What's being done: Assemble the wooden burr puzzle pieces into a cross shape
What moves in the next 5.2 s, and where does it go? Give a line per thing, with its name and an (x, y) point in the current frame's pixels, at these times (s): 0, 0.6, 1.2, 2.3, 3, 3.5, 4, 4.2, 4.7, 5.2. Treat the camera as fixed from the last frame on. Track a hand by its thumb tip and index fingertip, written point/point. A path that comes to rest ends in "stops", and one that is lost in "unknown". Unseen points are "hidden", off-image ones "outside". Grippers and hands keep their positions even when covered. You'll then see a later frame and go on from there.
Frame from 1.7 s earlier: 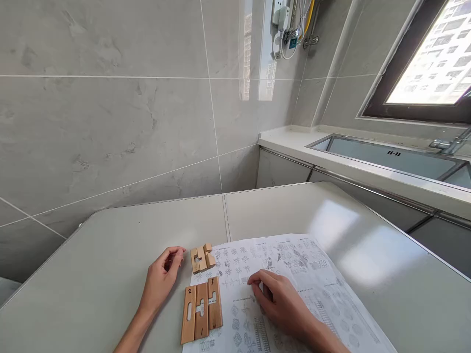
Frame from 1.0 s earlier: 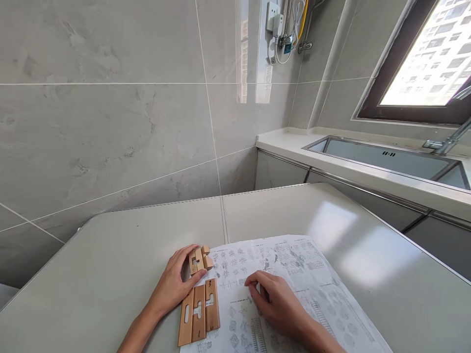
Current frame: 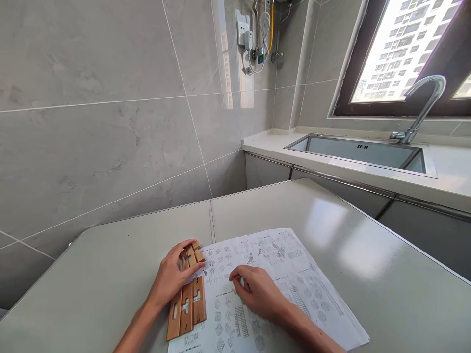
small notched pale wooden block: (185, 259) (229, 286) (229, 283) (220, 274) (224, 275) (225, 275) (226, 306) (229, 278) (226, 277) (220, 276)
small notched pale wooden block: (191, 256) (235, 280) (230, 281) stops
small notched pale wooden block: (199, 253) (243, 277) (244, 282) (243, 269) (236, 275) (236, 275) (233, 285) (241, 265) (239, 262) (242, 256)
left hand: (202, 260)/(196, 242) (247, 293)/(244, 263) (237, 302)/(229, 271) (226, 286)/(218, 258) (230, 287)/(221, 259) (231, 286)/(220, 259) (238, 300)/(233, 267) (228, 283)/(228, 275) (222, 279)/(236, 297) (225, 281)/(231, 267)
right hand: (238, 281)/(231, 283) (248, 264)/(244, 265) (246, 270)/(241, 273) (244, 275)/(243, 270) (235, 279)/(237, 273) (235, 281)/(237, 273) (233, 307)/(233, 299) (238, 283)/(237, 276) (233, 281)/(230, 275) (243, 260)/(240, 257)

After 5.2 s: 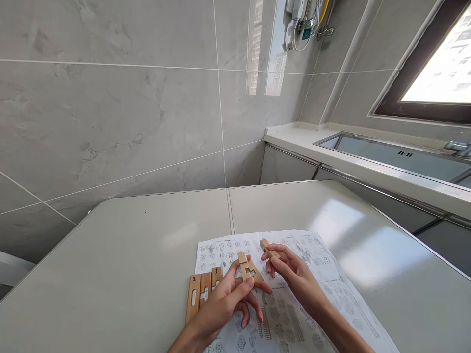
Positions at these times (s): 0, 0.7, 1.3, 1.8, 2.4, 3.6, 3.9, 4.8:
small notched pale wooden block: (244, 268) (252, 273) (254, 278) (254, 276) (256, 281) (258, 281) (258, 282) (241, 265)
small notched pale wooden block: (269, 251) (262, 258) (259, 270) (256, 274) (255, 276) (256, 276) (256, 276) (238, 260)
left hand: (255, 275)/(255, 260) (263, 283)/(254, 259) (265, 284)/(256, 261) (266, 286)/(257, 262) (267, 290)/(257, 262) (269, 292)/(259, 262) (272, 300)/(261, 264) (254, 272)/(242, 250)
right hand: (273, 256)/(267, 251) (274, 269)/(261, 254) (266, 279)/(260, 266) (265, 280)/(260, 269) (264, 280)/(263, 273) (265, 278)/(263, 271) (264, 276)/(264, 273) (262, 267)/(262, 266)

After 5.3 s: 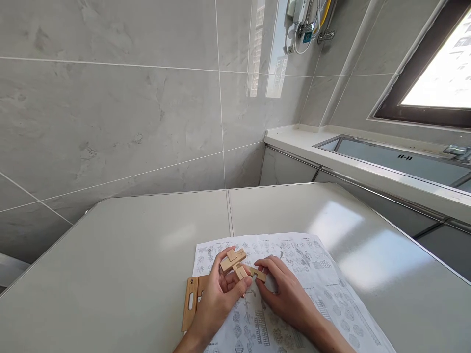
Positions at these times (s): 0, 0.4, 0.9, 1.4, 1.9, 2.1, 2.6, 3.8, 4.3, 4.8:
small notched pale wooden block: (237, 266) (237, 265) (237, 266) (237, 266) (238, 266) (240, 268) (247, 277) (251, 284) stops
small notched pale wooden block: (257, 274) (257, 273) (258, 276) (262, 266) (264, 267) (262, 268) (261, 268) (254, 286) stops
small notched pale wooden block: (233, 260) (233, 259) (233, 260) (234, 261) (236, 261) (237, 262) (243, 267) (247, 279) stops
left hand: (249, 274)/(235, 250) (250, 274)/(236, 250) (250, 274)/(236, 250) (251, 276)/(237, 250) (253, 278)/(239, 251) (255, 280)/(240, 252) (261, 290)/(246, 257) (258, 302)/(253, 260) (260, 307)/(257, 263) (263, 307)/(255, 260)
right hand: (261, 279)/(254, 271) (261, 279)/(254, 270) (259, 279)/(254, 272) (262, 273)/(256, 259) (263, 267)/(261, 265) (263, 267)/(262, 267) (263, 271)/(261, 267) (262, 289)/(253, 286) (259, 292)/(254, 286) (259, 279)/(256, 286)

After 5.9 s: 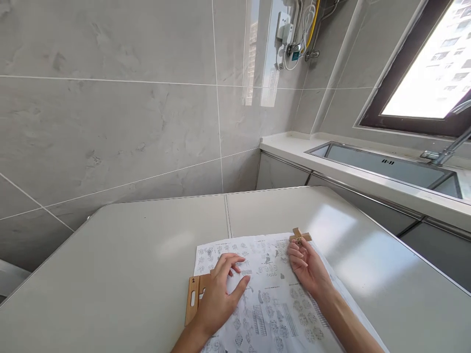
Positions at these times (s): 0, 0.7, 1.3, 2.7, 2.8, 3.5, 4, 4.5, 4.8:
small notched pale wooden block: (298, 241) (308, 240) stops
flat wooden slat with oval slot: (192, 300) (194, 306) (197, 298) (243, 280) (243, 281) (228, 264) (235, 268) (239, 269) (239, 269)
flat wooden slat with T-shaped notch: (204, 288) (204, 303) (207, 297) (257, 278) (256, 278) (253, 267) stops
flat wooden slat with T-shaped notch: hidden (216, 295) (219, 289) (266, 280) (266, 280) (264, 273) (253, 290) stops
left hand: (247, 275)/(248, 263) (212, 316)/(212, 272) (216, 311)/(216, 268) (256, 315)/(250, 255) (252, 311)/(246, 257) (210, 256)/(233, 252) (219, 261)/(237, 256) (225, 268)/(241, 256) (225, 268)/(242, 257)
right hand: (298, 237)/(300, 242) (299, 236)/(300, 244) (274, 251)/(276, 260) (264, 274)/(265, 279) (265, 285)/(265, 283) (264, 295)/(261, 279) (256, 327)/(252, 300) (263, 335)/(255, 300) (264, 332)/(255, 303)

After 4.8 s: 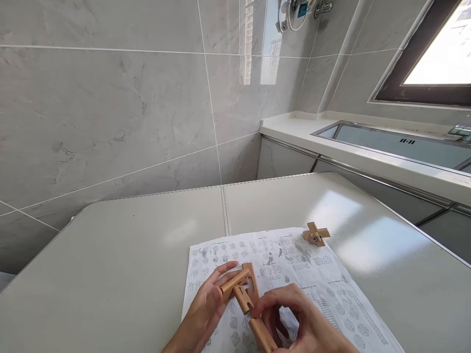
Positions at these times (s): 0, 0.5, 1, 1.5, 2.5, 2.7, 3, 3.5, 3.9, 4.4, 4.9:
flat wooden slat with oval slot: (234, 281) (233, 281) (233, 281) (232, 284) (235, 287) (235, 288) (236, 290) (237, 293) (245, 303) (246, 306) (258, 333)
flat wooden slat with T-shaped notch: (252, 319) (253, 317) (253, 316) (253, 316) (243, 296) (244, 295) (244, 295) (246, 299) (241, 301) (240, 301) (241, 325)
left hand: (215, 285)/(238, 263) (212, 284)/(237, 263) (212, 286)/(237, 263) (212, 290)/(237, 263) (226, 309)/(234, 263) (230, 315)/(230, 262) (231, 323)/(229, 263) (235, 328)/(231, 265) (247, 349)/(234, 269) outside/(234, 271) (258, 337)/(257, 315)
right hand: outside/(254, 323) outside/(253, 317) outside/(253, 315) outside/(255, 314) (261, 310)/(244, 291) (261, 308)/(247, 287) (262, 309)/(252, 297) (264, 311)/(258, 303) (259, 309)/(254, 301) (260, 308)/(255, 302) (259, 310)/(255, 312)

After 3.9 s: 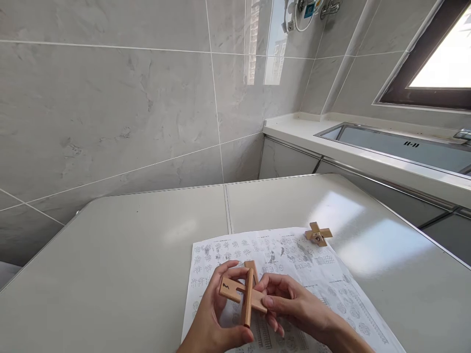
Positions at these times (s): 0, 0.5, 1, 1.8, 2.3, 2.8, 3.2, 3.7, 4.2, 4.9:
flat wooden slat with oval slot: (248, 297) (249, 301) (261, 327) (233, 282) (237, 293) (237, 293) (239, 296) (235, 311) (246, 311) (247, 323)
flat wooden slat with T-shaped notch: (252, 275) (252, 275) (252, 275) (257, 287) (266, 264) (267, 276) (264, 289) (253, 310) (246, 312) (237, 323)
flat wooden slat with T-shaped notch: (244, 295) (243, 296) (244, 319) (228, 278) (231, 289) (232, 289) (235, 292) (238, 300) (240, 301) (239, 317)
left hand: (251, 340)/(237, 265) (252, 347)/(237, 266) (261, 329)/(259, 309) (227, 272)/(240, 269) (225, 269)/(240, 288) (227, 269)/(240, 288) (232, 273)/(243, 293) (234, 280)/(244, 303) (230, 278)/(243, 269) (226, 283)/(250, 283)
right hand: (262, 303)/(256, 297) (263, 302)/(257, 297) (262, 305)/(257, 307) (259, 308)/(251, 264) (273, 279)/(263, 250) (271, 283)/(263, 276) (271, 293)/(258, 287) (265, 302)/(256, 297) (257, 305)/(253, 303) (249, 317)/(250, 315)

